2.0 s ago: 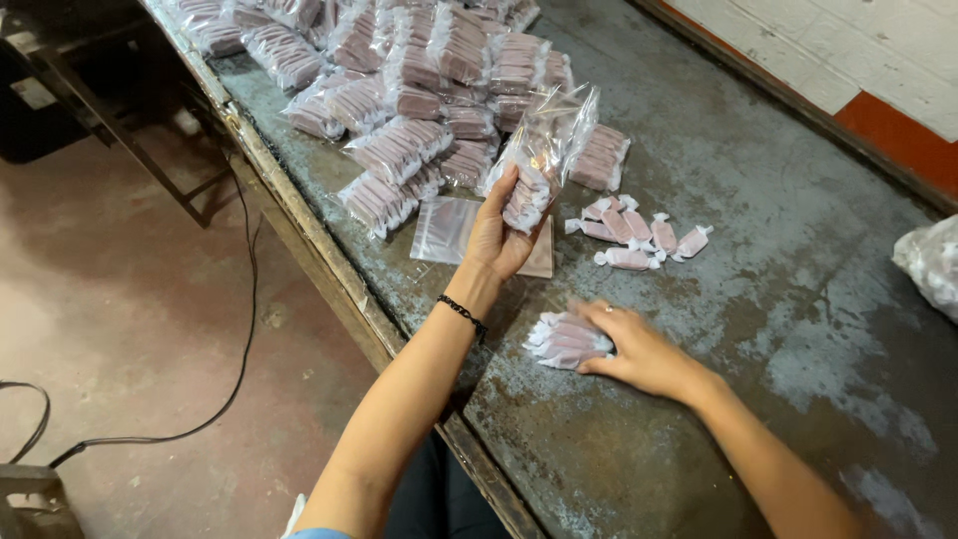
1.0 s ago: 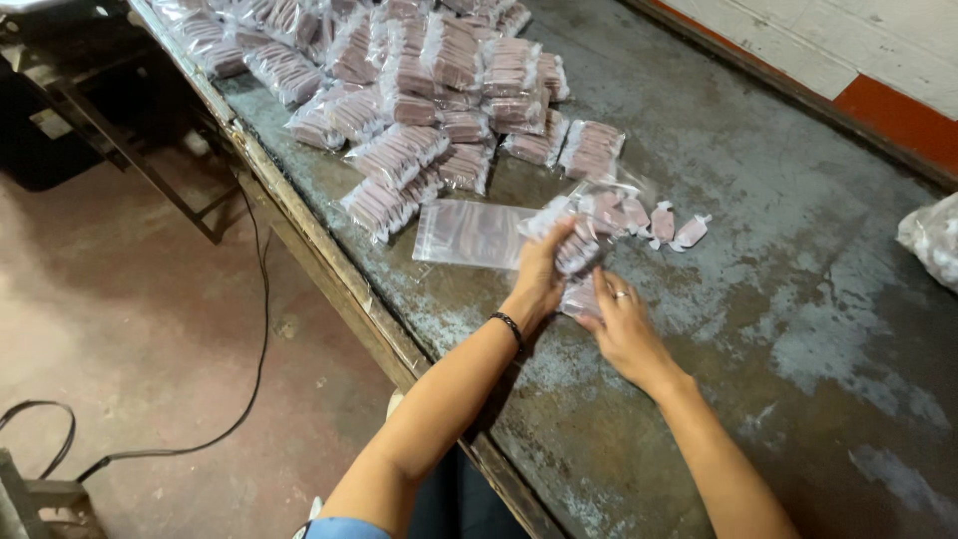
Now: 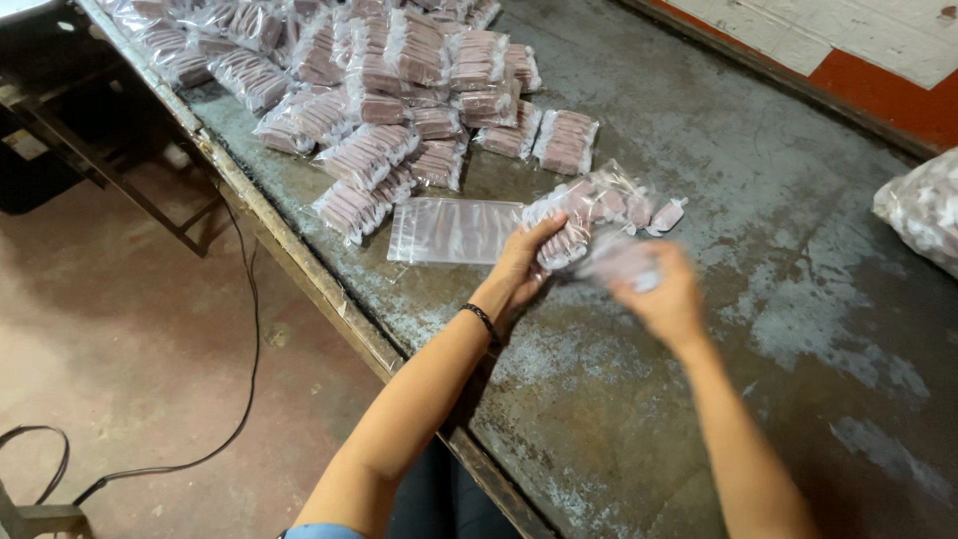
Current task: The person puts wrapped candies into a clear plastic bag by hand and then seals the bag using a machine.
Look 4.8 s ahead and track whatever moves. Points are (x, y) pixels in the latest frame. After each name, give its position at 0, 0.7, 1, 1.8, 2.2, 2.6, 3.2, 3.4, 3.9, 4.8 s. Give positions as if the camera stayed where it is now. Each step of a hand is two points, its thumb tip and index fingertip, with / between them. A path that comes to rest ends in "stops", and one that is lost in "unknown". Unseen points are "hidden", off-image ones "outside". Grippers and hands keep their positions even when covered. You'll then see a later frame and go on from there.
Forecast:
clear plastic bag of wrapped candies: (576, 219) (599, 269) (600, 267) (595, 284) (601, 280) (599, 282) (597, 286) (602, 287) (630, 303) (679, 355)
bunch of pink wrapped candies: (623, 262) (735, 266) (765, 299) (656, 346) (677, 343) (686, 331) (657, 349) (652, 356) (668, 335) (739, 373)
left hand: (573, 218)/(569, 223) (591, 253)/(598, 254) (586, 249)/(609, 247) (590, 275)/(586, 226) (638, 338)/(629, 325) (640, 341)/(631, 336) (647, 326)/(642, 322) (649, 324)/(646, 321) (647, 362)/(642, 359) (603, 313)/(624, 319)
right hand: (606, 289)/(640, 251) (724, 313)/(753, 243) (764, 347)/(777, 262) (650, 372)/(678, 325) (663, 368)/(707, 335) (671, 351)/(721, 327) (642, 372)/(674, 334) (636, 373)/(665, 335) (653, 360)/(702, 329) (692, 411)/(747, 333)

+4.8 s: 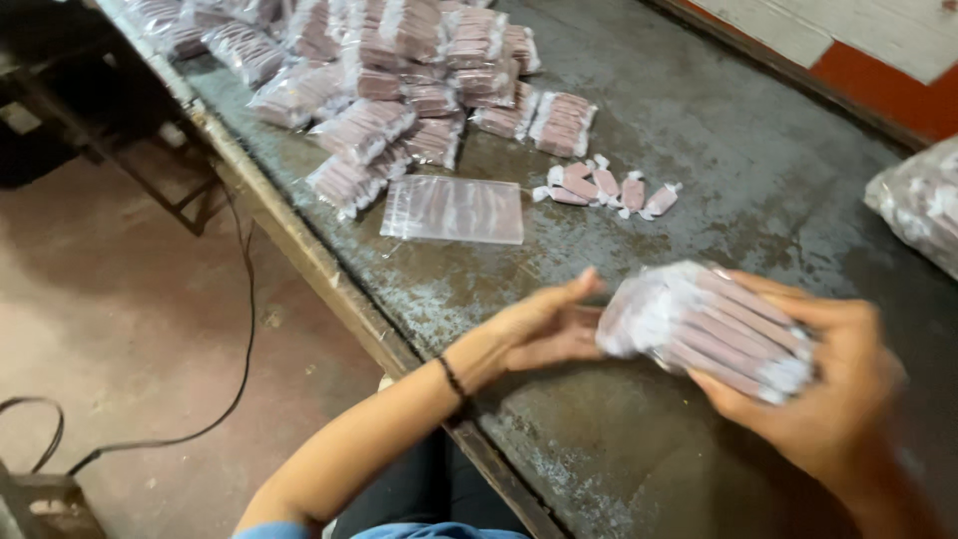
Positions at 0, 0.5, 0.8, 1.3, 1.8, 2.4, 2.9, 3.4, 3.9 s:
clear plastic bag of wrapped candies: (677, 320) (650, 400) (649, 435) (620, 395) (614, 359) (602, 397) (605, 401) (616, 406) (611, 409)
bunch of pink wrapped candies: (733, 337) (722, 424) (690, 472) hidden hidden hidden hidden hidden hidden
left hand: (603, 282)/(623, 290) (630, 379)/(644, 363) (628, 416)/(647, 380) (600, 365)/(614, 350) (548, 322)/(578, 299) (603, 319)/(596, 320) (605, 357)/(607, 355) (638, 348)/(633, 344) (636, 375)/(634, 364)
right hand: (686, 374)/(743, 298) (722, 487)/(728, 378) (712, 531)/(661, 406) (678, 431)/(689, 358) (632, 377)/(656, 307) (620, 414)/(610, 355) (623, 423)/(614, 354) (662, 413)/(627, 371) (651, 375)/(665, 386)

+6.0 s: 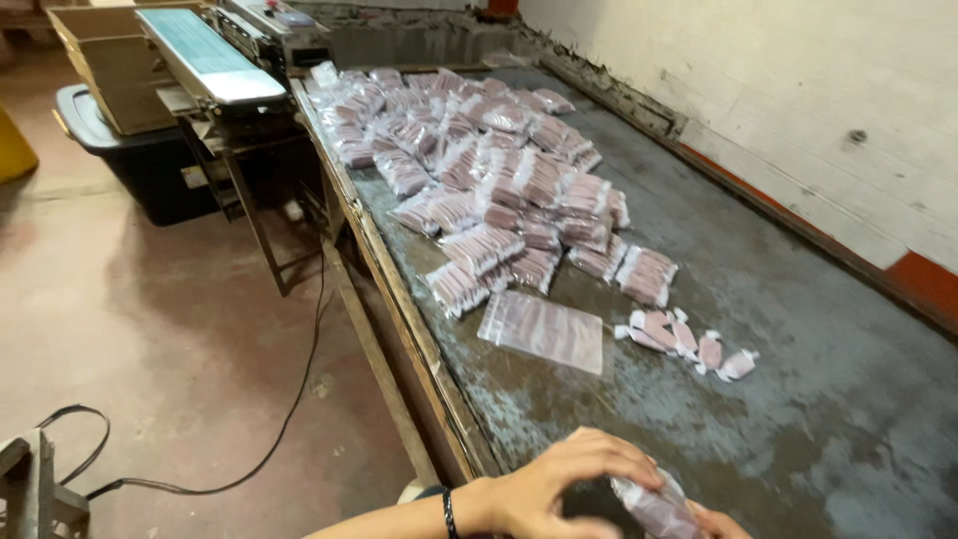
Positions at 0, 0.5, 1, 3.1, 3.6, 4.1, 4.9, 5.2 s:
clear plastic bag of wrapped candies: (656, 505) (437, 232) (401, 193) hidden hidden hidden hidden hidden
left hand: (618, 538)/(653, 485) (432, 195)/(387, 189) (397, 188)/(377, 187) (529, 364)/(528, 366) (907, 419)/(928, 387) (865, 453)/(825, 403) (650, 479)/(662, 490) (483, 453)/(496, 453)

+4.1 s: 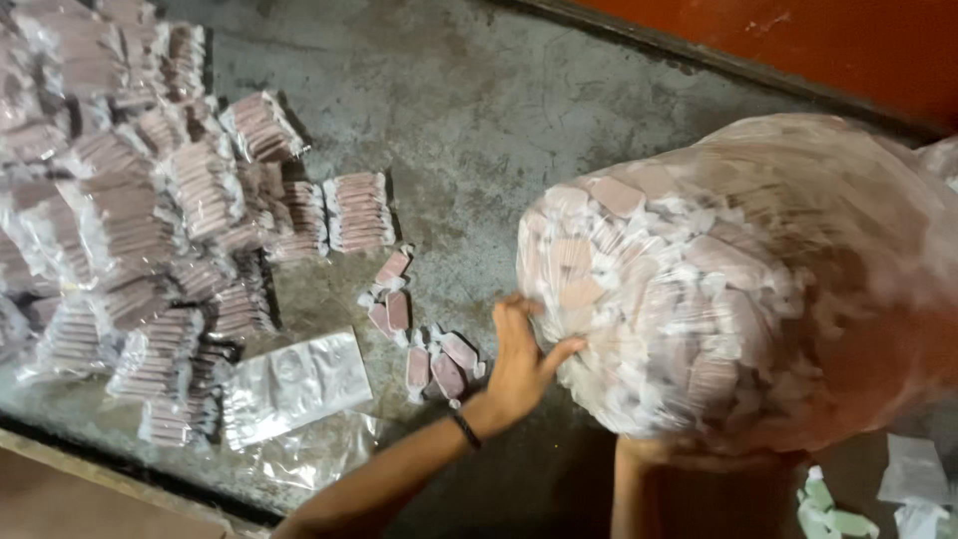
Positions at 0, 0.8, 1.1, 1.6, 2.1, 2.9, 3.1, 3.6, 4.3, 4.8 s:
large plastic sack of wrapped candies: (733, 284) (739, 251) (706, 250) (726, 264) (728, 282) (709, 293) (700, 292) (720, 263) (745, 239) (654, 270)
left hand: (583, 346)/(545, 304) (457, 445)/(472, 439) outside/(334, 529) (441, 487)/(451, 477) (536, 351)/(537, 350) (426, 353)/(428, 345) (516, 349)/(523, 334) (529, 369)/(531, 347) (576, 375)/(564, 380) (337, 404)/(320, 403)
right hand: (647, 460)/(694, 460) (559, 247)/(562, 247) (557, 309)/(543, 297) (572, 312)/(569, 318) (590, 315)/(590, 327) (567, 426)/(588, 453) (563, 446)/(578, 463) (603, 357)/(679, 404) (691, 359)/(724, 344) (472, 404)/(481, 373)

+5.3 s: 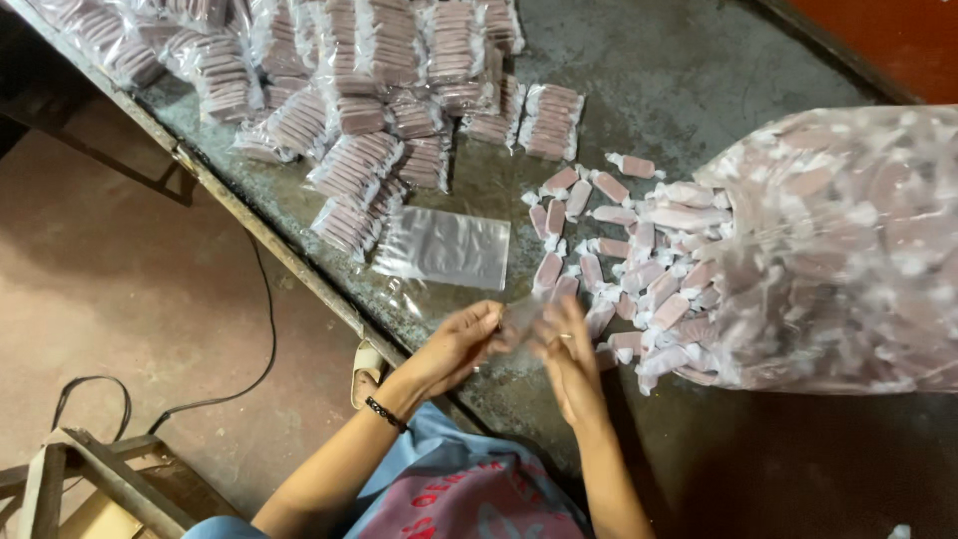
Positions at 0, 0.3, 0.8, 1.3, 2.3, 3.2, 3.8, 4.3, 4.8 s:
empty clear plastic bag: (518, 320) (514, 328) (517, 359) (467, 341) (405, 309) (415, 293) (445, 328) (431, 312) hidden
small bunch of pink wrapped candies: hidden hidden hidden (617, 362) (602, 352) (581, 326) (571, 324) (527, 309) (530, 318)
left hand: (495, 317)/(503, 319) (473, 318)/(480, 323) (501, 335)/(482, 284) (435, 291)/(420, 323) (366, 287)/(347, 300) (431, 301)/(418, 314) (424, 314)/(400, 323) (406, 318)/(419, 307) (406, 328)/(427, 308)
right hand: (558, 333)/(564, 298) (553, 319)/(546, 326) (539, 333)/(530, 328) (641, 392)/(628, 365) (584, 367)/(586, 341) (570, 352)/(581, 301) (572, 343)/(566, 322) (527, 329)/(527, 306) (530, 336)/(529, 311)

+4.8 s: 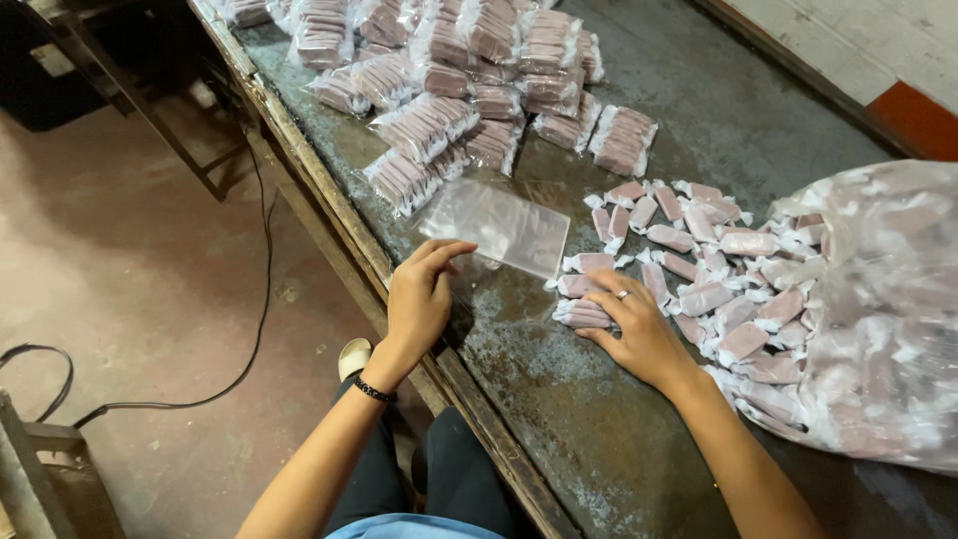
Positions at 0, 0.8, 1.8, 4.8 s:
small bunch of pink wrapped candies: (584, 308) (599, 288) (633, 291) hidden
left hand: (443, 270)/(476, 246) (477, 248)/(491, 216) (594, 237)/(598, 215) (439, 233)/(404, 230)
right hand: (580, 332)/(585, 299) (603, 323)/(606, 284) (608, 313)/(650, 286) unknown

